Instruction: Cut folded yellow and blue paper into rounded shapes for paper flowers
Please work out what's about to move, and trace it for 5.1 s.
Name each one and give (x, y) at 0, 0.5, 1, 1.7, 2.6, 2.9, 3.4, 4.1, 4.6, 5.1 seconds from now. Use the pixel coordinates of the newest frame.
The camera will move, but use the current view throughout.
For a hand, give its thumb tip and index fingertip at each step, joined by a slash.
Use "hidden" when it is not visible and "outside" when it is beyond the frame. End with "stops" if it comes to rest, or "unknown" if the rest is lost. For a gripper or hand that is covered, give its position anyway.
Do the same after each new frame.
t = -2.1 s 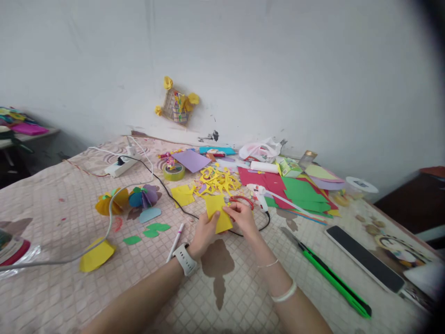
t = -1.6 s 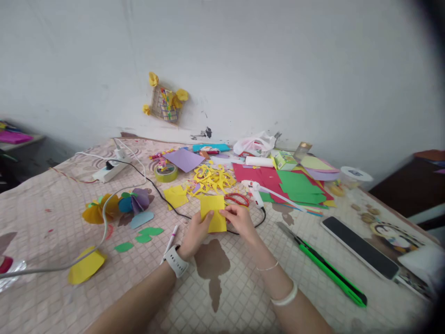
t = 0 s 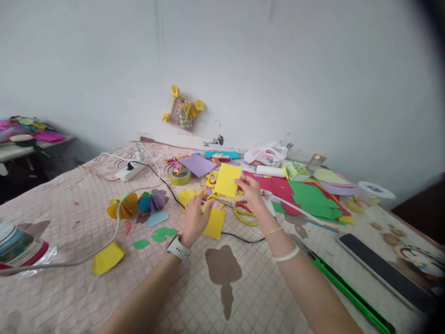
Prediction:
yellow paper sheet: (228, 180) (225, 221) (234, 226) (239, 228) (239, 229) (240, 228) (240, 228) (235, 240) (238, 224) (237, 224)
left hand: (212, 201)/(209, 197) (225, 209)/(227, 210) (233, 211)/(243, 227) (240, 221)/(238, 230) (241, 221)/(238, 233) (241, 221)/(238, 233) (241, 220)/(239, 232) (237, 233)/(230, 239) (237, 224)/(234, 227) (239, 224)/(234, 227)
right hand: (234, 178)/(233, 179) (239, 216)/(235, 209) (240, 225)/(249, 235) (244, 222)/(250, 230) (245, 221)/(246, 227) (246, 221)/(247, 228) (245, 221)/(247, 228) (237, 236)/(241, 239) (244, 225)/(247, 230) (243, 224)/(246, 229)

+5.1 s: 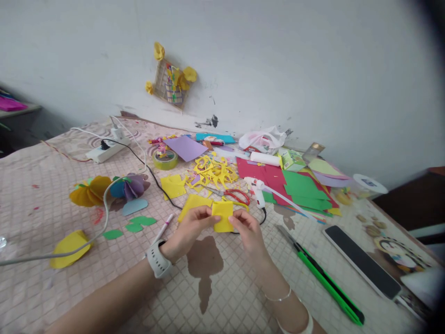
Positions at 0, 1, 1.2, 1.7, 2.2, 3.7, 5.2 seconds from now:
yellow paper sheet: (222, 217) (217, 215) (216, 216) (217, 240) (233, 227) (233, 231) (229, 226)
left hand: (224, 218)/(218, 220) (212, 206)/(211, 213) (211, 207)/(208, 208) (222, 220)/(220, 226) (222, 222)/(219, 229) (140, 210)/(141, 208) (217, 218)/(224, 204)
right hand: (229, 217)/(232, 222) (224, 218)/(226, 223) (223, 219)/(226, 225) (223, 221)/(225, 226) (238, 211)/(239, 216) (236, 215)/(238, 218) (228, 213)/(226, 207)

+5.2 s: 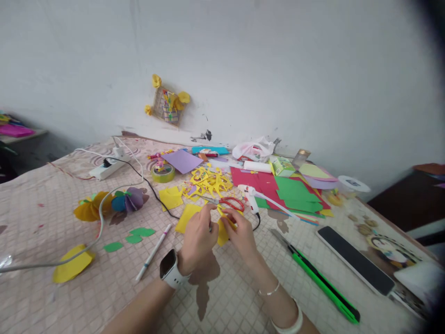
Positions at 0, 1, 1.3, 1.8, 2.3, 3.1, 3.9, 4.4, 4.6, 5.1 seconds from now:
yellow paper sheet: (223, 231) (228, 217) (232, 217) stops
left hand: (212, 225)/(218, 210) (226, 217)/(222, 223) (229, 219)/(228, 226) (227, 219)/(225, 224) (232, 227)/(229, 233) (232, 228)/(229, 234) (230, 226)/(228, 236) stops
right hand: (222, 218)/(220, 213) (228, 214)/(225, 212) (231, 212)/(228, 214) (229, 213)/(227, 210) (231, 213)/(230, 213) (230, 214)/(230, 211) (229, 215)/(229, 212) (228, 215)/(229, 212) (229, 214)/(230, 213) (229, 214)/(229, 209)

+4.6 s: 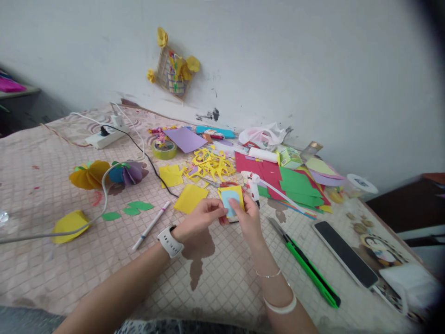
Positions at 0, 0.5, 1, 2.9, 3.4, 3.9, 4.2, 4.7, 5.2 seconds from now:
yellow paper sheet: (232, 200) (233, 201) (233, 201) (203, 188) (196, 181) (189, 181) (190, 184) stops
light blue paper template: (231, 203) (231, 204) (231, 203) (206, 190) (198, 183) (191, 182) (192, 184) stops
red and yellow scissors: (225, 185) (225, 185) (225, 185) (225, 190) (221, 200) (215, 217) stops
left hand: (232, 210)/(227, 221) (232, 209)/(227, 221) (230, 210)/(226, 221) (213, 192)/(214, 190) (207, 183)/(206, 181) (199, 180)/(198, 181) stops
right hand: (230, 199)/(230, 197) (230, 199)/(230, 194) (230, 199)/(230, 195) (223, 187)/(224, 182) unknown

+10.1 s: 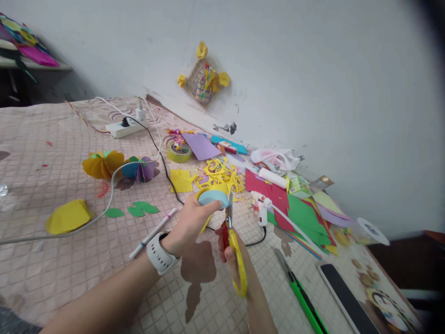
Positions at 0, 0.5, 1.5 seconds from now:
yellow paper sheet: (213, 196) (212, 197) (205, 188)
light blue paper template: (213, 199) (213, 199) (206, 190)
left hand: (224, 202)/(221, 201) (223, 202)/(221, 202) (217, 192)/(215, 193)
right hand: (214, 242)/(212, 237) (220, 242)/(216, 240) (235, 261)/(223, 240)

